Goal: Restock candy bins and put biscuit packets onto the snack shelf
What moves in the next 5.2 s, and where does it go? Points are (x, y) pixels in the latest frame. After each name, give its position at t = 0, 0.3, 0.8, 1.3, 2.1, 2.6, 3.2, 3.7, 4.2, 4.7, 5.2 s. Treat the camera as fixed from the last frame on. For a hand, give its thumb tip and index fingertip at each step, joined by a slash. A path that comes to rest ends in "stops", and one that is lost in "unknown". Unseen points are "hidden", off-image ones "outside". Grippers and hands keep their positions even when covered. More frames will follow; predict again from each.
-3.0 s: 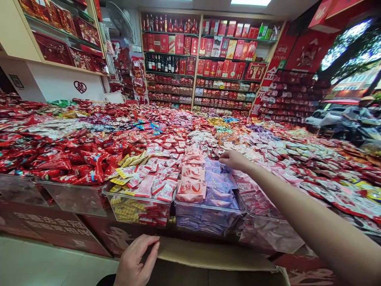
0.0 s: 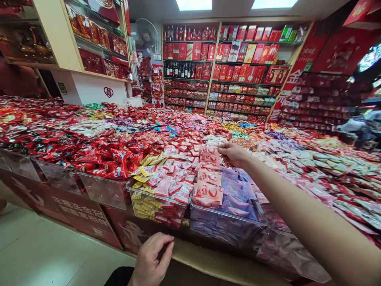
right hand: (216, 149)/(218, 150) (220, 155)/(221, 154) (222, 151)/(226, 152) (220, 157)/(221, 159) (236, 174)/(241, 172) (243, 174)/(238, 164) (247, 174)/(233, 168) (241, 171)/(235, 172) (236, 165)/(239, 171) (235, 170)/(244, 172) (235, 166)/(242, 171)

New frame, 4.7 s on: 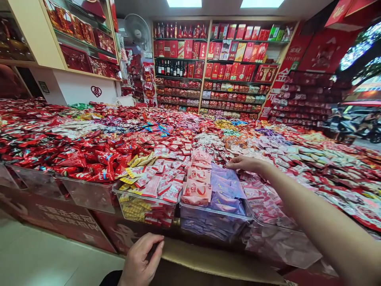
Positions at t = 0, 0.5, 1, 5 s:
left hand: (161, 244)/(164, 241) (161, 245)/(163, 241) (161, 244)/(163, 241) outside/(211, 278)
right hand: (224, 168)/(233, 169) (225, 164)/(231, 169) (230, 164)/(231, 167) outside/(211, 269)

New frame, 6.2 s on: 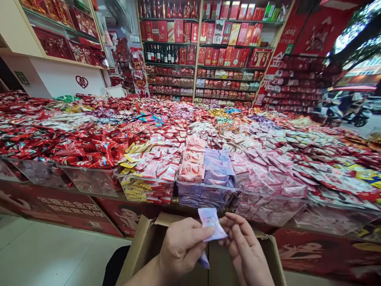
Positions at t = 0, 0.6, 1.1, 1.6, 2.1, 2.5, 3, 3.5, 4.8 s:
pair of purple snack packets: (210, 229) (211, 231) (209, 231) (206, 233) (183, 272) (175, 260) outside stops
purple snack packet: hidden hidden hidden hidden hidden hidden (204, 263) (217, 222) (231, 166)
left hand: (208, 240)/(222, 231) (216, 219)/(215, 232) (211, 217)/(210, 231) (205, 220)/(207, 233) (188, 257)/(185, 270) (175, 245)/(174, 238) (206, 251)/(202, 243) (210, 214)/(207, 205) (166, 213)/(169, 210)
right hand: (232, 226)/(227, 214) (222, 235)/(225, 223) (220, 234)/(221, 225) (215, 242)/(213, 219) (237, 276)/(233, 271) outside (209, 262)/(208, 276) (226, 222)/(218, 235) (237, 166)/(237, 172)

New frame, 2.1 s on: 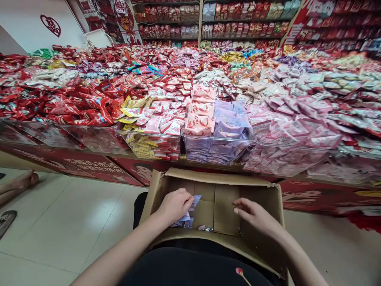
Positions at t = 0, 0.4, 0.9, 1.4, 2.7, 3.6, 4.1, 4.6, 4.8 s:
pair of purple snack packets: (190, 207) (184, 199) (172, 218) stops
purple snack packet: hidden hidden (208, 201) (222, 170) (243, 115) stops
purple snack packet: hidden hidden hidden hidden hidden hidden hidden (203, 223) (205, 212)
left hand: (194, 198)/(192, 206) (183, 190)/(181, 185) (211, 193)/(207, 188) (215, 162)/(213, 156) (171, 166)/(174, 164) (171, 166)/(175, 164) (172, 167)/(176, 164) (171, 171)/(176, 168) (179, 194)/(188, 191)
right hand: (236, 209)/(232, 206) (226, 230)/(222, 222) (213, 200)/(211, 209) (232, 170)/(223, 180) (250, 114)/(249, 122) (191, 226)/(185, 219) (186, 221)/(183, 219) (204, 222)/(198, 222) (206, 212)/(203, 209)

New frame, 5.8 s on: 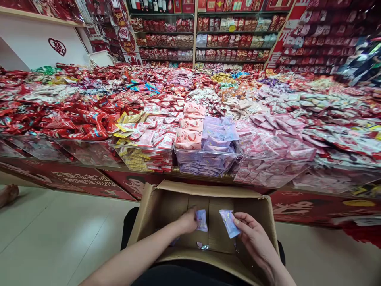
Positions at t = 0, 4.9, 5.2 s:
purple snack packet: (230, 223) (204, 214) (210, 203)
bunch of purple snack packets: (201, 220) (195, 226) (198, 219)
left hand: (205, 226)/(204, 218) (198, 228)/(194, 208) (201, 217)/(194, 203)

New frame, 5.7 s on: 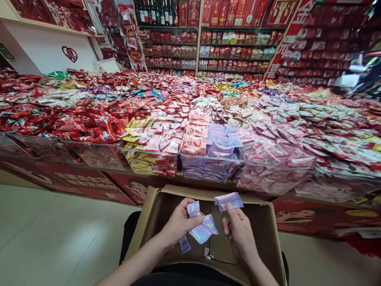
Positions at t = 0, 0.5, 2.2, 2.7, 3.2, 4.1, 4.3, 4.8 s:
purple snack packet: (229, 201) (221, 201) (239, 128) (216, 126) stops
bunch of purple snack packets: (201, 224) (204, 231) (186, 215) (186, 213) (186, 210) (198, 207) (198, 207) (188, 216)
purple snack packet: (210, 224) (217, 232) hidden hidden (195, 215) (212, 189) (212, 189) (233, 120)
left hand: (205, 219)/(196, 207) (211, 221)/(203, 206) (194, 224)/(189, 215) unknown
right hand: (225, 205)/(222, 215) (221, 204)/(219, 203) (241, 127)/(241, 122) (221, 126)/(216, 123) (224, 125)/(222, 124) (219, 184)/(214, 190) (212, 193)/(212, 184) (232, 119)/(231, 110)

